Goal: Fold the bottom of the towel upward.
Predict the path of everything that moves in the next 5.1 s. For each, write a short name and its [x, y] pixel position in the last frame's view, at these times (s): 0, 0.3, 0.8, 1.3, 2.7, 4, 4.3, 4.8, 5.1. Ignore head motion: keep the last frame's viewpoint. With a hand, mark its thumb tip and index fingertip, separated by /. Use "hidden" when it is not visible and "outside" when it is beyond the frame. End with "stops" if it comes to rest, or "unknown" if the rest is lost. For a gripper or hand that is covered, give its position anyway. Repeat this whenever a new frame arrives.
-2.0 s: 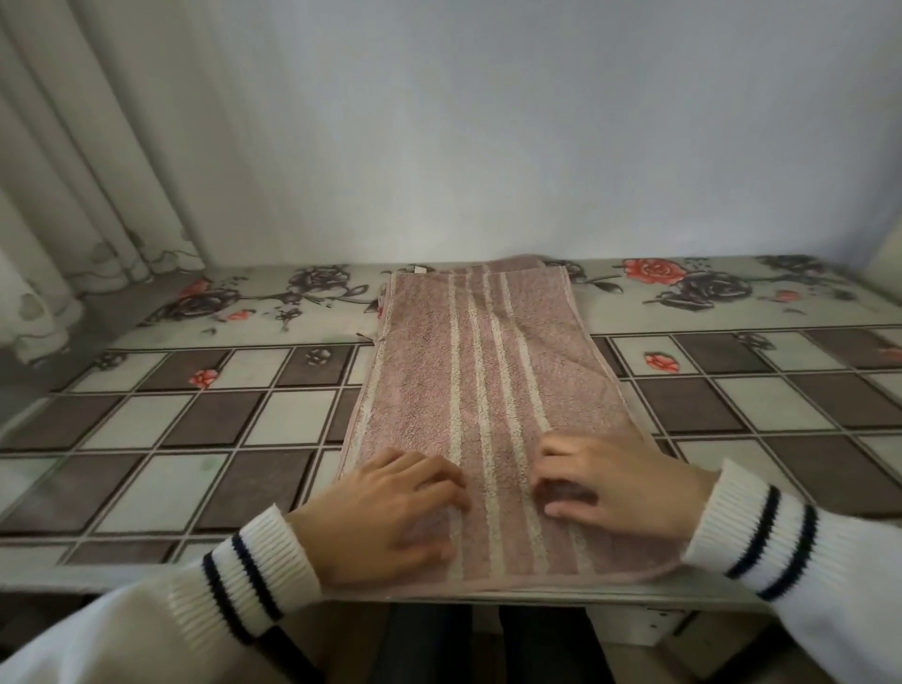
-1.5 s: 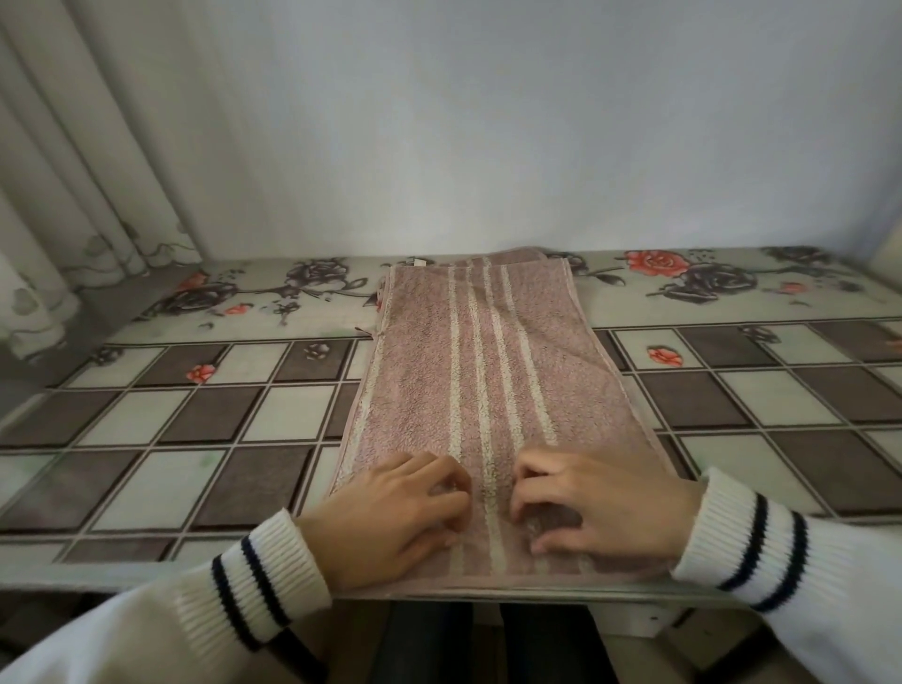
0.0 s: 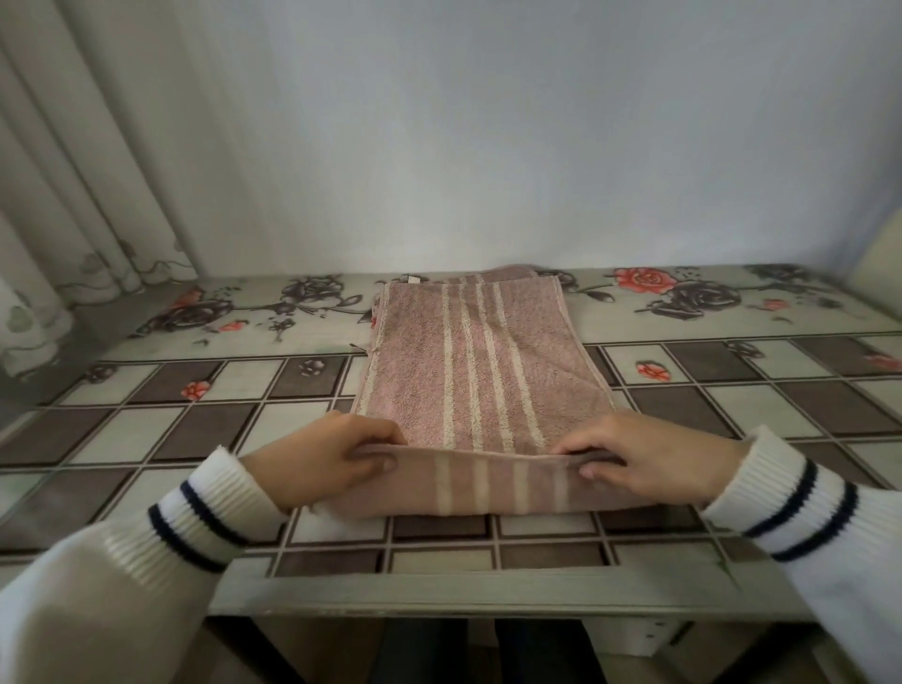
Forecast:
pink striped towel: [482, 395] [481, 383] [483, 369] [481, 366] [480, 302] [471, 303] [467, 303] [466, 319] [466, 334]
left hand: [400, 457]/[406, 459] [396, 417]/[394, 427] [425, 417]/[392, 431] [429, 414]/[390, 432] [427, 184]/[429, 212] [410, 193]/[413, 211] [405, 201]/[410, 218] [400, 229]/[402, 242] [396, 244]/[397, 249]
right hand: [567, 465]/[547, 467] [561, 425]/[574, 439] [574, 406]/[606, 429] [582, 402]/[608, 438] [512, 183]/[500, 198] [506, 201]/[498, 208] [505, 211]/[505, 216] [507, 234]/[507, 231] [509, 249]/[507, 251]

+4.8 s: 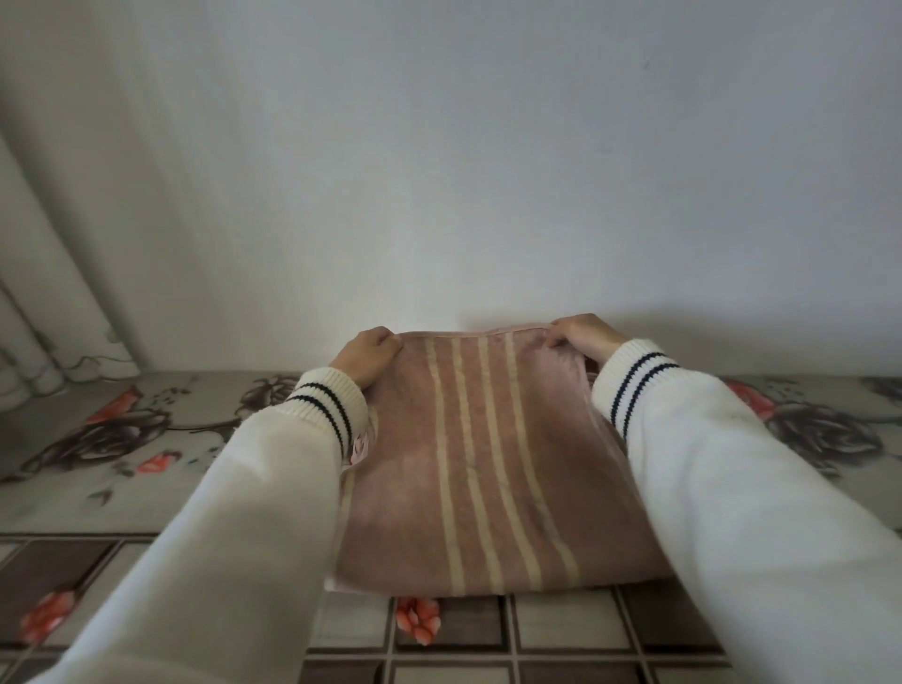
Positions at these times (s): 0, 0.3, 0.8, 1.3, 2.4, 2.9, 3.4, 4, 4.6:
pink striped towel: [486, 465] [485, 478] [486, 491] [487, 497] [489, 478] [496, 440] [515, 388] [500, 365] [543, 486]
left hand: [398, 335]/[400, 347] [392, 351]/[394, 352] [385, 378]/[380, 372] [378, 386]/[369, 391] [381, 358]/[375, 370] [357, 296]/[355, 303] [316, 187]/[307, 192] [217, 63]/[249, 33] [241, 13]/outside
right hand: [546, 344]/[548, 345] [546, 359]/[542, 358] [546, 376]/[537, 369] [546, 381]/[544, 386] [556, 347]/[554, 351] [585, 291]/[590, 308] [665, 183]/[657, 189] [746, 98]/[751, 110] [790, 64]/[849, 56]

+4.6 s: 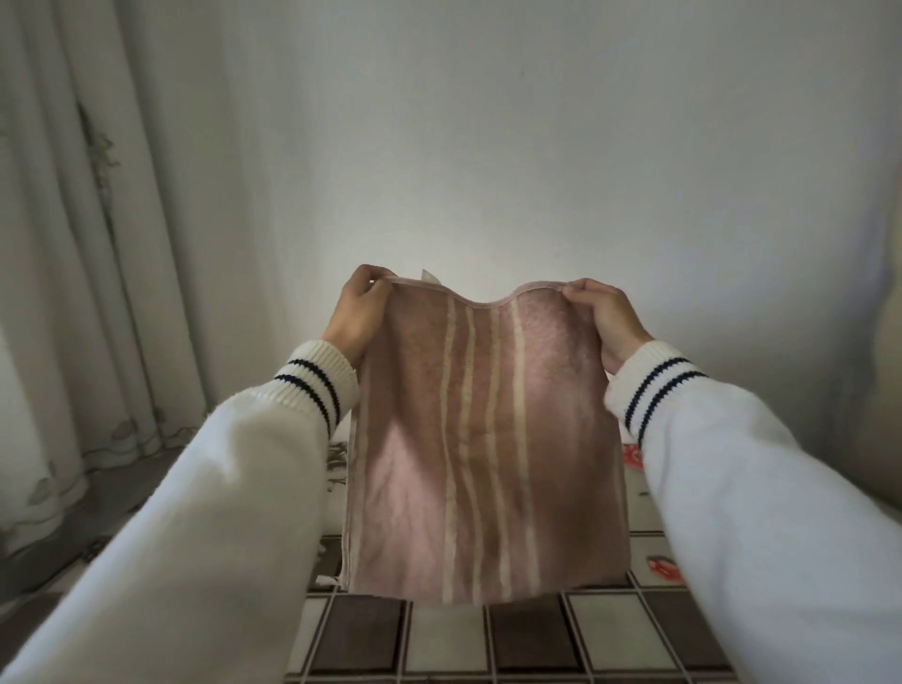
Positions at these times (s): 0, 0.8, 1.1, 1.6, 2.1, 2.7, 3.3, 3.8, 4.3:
pink striped towel: [485, 444] [501, 584] [492, 576] [493, 560] [486, 558] [484, 559] [485, 562] [484, 567] [489, 578]
left hand: [384, 281]/[400, 277] [427, 353]/[440, 355] [406, 380]/[416, 374] [392, 414]/[402, 407] [394, 438]/[401, 432] [393, 464]/[404, 459] [397, 476]/[401, 471] [406, 469]/[413, 459] [428, 510]/[419, 478]
right hand: [558, 293]/[562, 298] [540, 362]/[530, 369] [559, 393]/[564, 400] [552, 409]/[555, 415] [545, 424]/[546, 427] [546, 452]/[544, 454] [544, 468]/[541, 472] [535, 466]/[526, 465] [525, 505]/[525, 474]

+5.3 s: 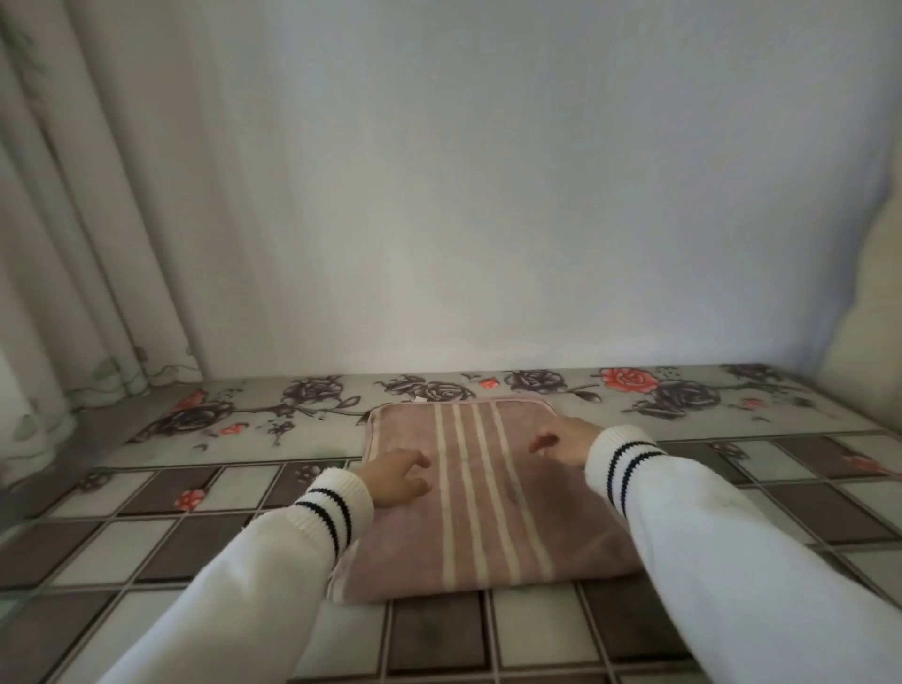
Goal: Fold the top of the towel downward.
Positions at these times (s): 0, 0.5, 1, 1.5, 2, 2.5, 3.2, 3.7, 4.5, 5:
pink striped towel: [482, 496] [482, 496] [482, 496] [482, 496] [479, 482] [477, 477] [478, 465] [473, 450] [467, 427] [461, 435]
left hand: [429, 479]/[427, 456] [441, 522]/[430, 483] [442, 536]/[434, 492] [480, 600]/[481, 556] [468, 567]/[479, 549] [456, 540]/[456, 530] [421, 468]/[423, 457] [400, 406]/[410, 402] [392, 361]/[406, 364] [394, 370]/[406, 370]
right hand: [542, 449]/[529, 448] [536, 509]/[529, 483] [532, 525]/[526, 483] [493, 593]/[491, 557] [496, 556]/[495, 549] [528, 557]/[510, 531] [561, 463]/[538, 468] [553, 404]/[517, 395] [531, 363]/[506, 364] [517, 371]/[497, 370]

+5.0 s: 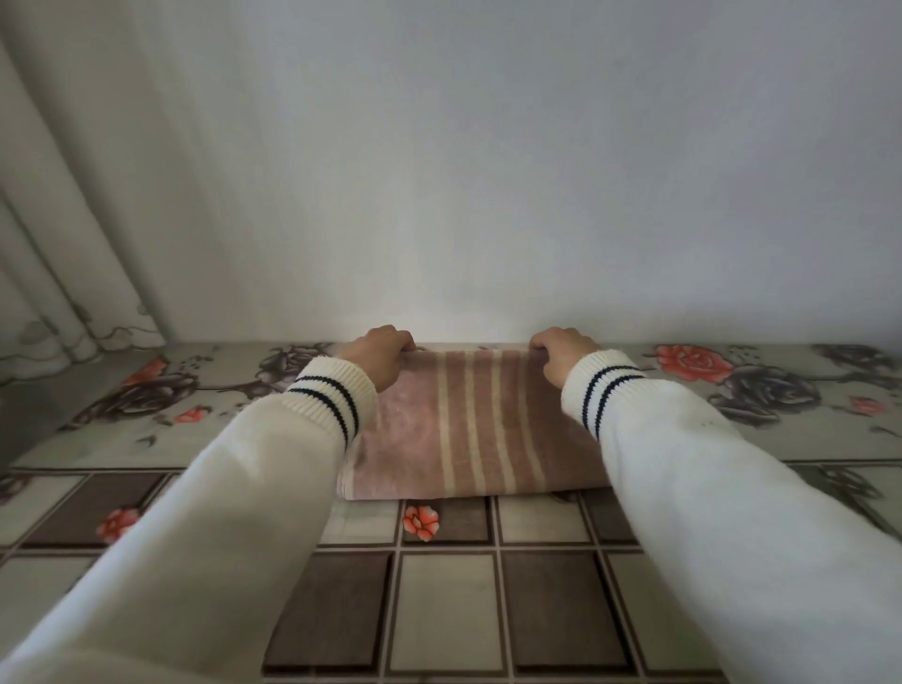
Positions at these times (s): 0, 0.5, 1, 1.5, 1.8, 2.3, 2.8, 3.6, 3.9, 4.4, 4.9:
pink striped towel: [476, 426] [477, 429] [476, 434] [480, 437] [482, 439] [485, 434] [495, 412] [504, 437] [508, 536] [510, 546] [507, 528]
left hand: [391, 352]/[409, 351] [402, 367]/[414, 363] [405, 377]/[412, 378] [408, 384]/[410, 387] [406, 390]/[402, 385] [395, 368]/[394, 360] [388, 324]/[377, 332] [366, 328]/[366, 351] [362, 400]/[338, 419] [404, 447]/[394, 438] [407, 453]/[394, 444]
right hand: [558, 360]/[529, 354] [547, 370]/[524, 363] [544, 377]/[530, 376] [547, 380]/[539, 375] [549, 386]/[545, 378] [573, 379]/[559, 371] [602, 338]/[597, 350] [646, 325]/[653, 340] [676, 398]/[680, 401] [619, 434]/[610, 426] [618, 450]/[594, 443]

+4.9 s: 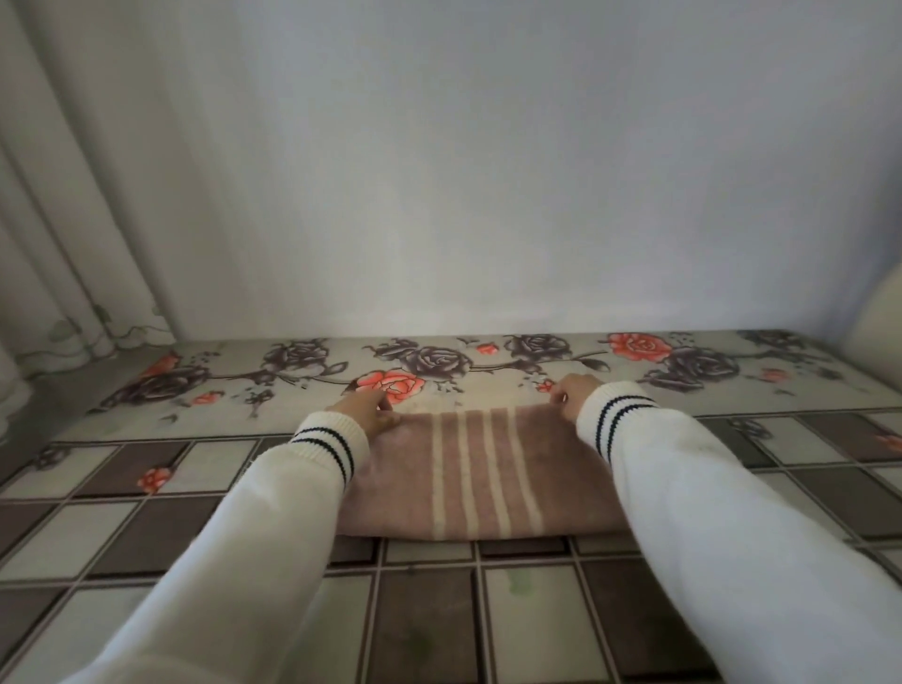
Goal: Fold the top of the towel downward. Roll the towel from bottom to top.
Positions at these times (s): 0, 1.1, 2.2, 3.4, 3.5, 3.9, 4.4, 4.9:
pink striped towel: [479, 474] [480, 477] [480, 477] [481, 457] [480, 456] [469, 432] stops
left hand: [396, 415]/[385, 411] [379, 433]/[389, 415] [394, 539]/[412, 512] [371, 457]/[388, 451] [372, 443]/[384, 444] [362, 402]/[373, 399] [365, 407]/[378, 395] [373, 407]/[374, 404]
right hand: [566, 406]/[549, 405] [556, 423]/[544, 415] [579, 513]/[533, 484] [578, 471]/[534, 437] [577, 453]/[554, 459] [563, 402]/[557, 412] [551, 400]/[545, 400] [546, 407]/[546, 397]

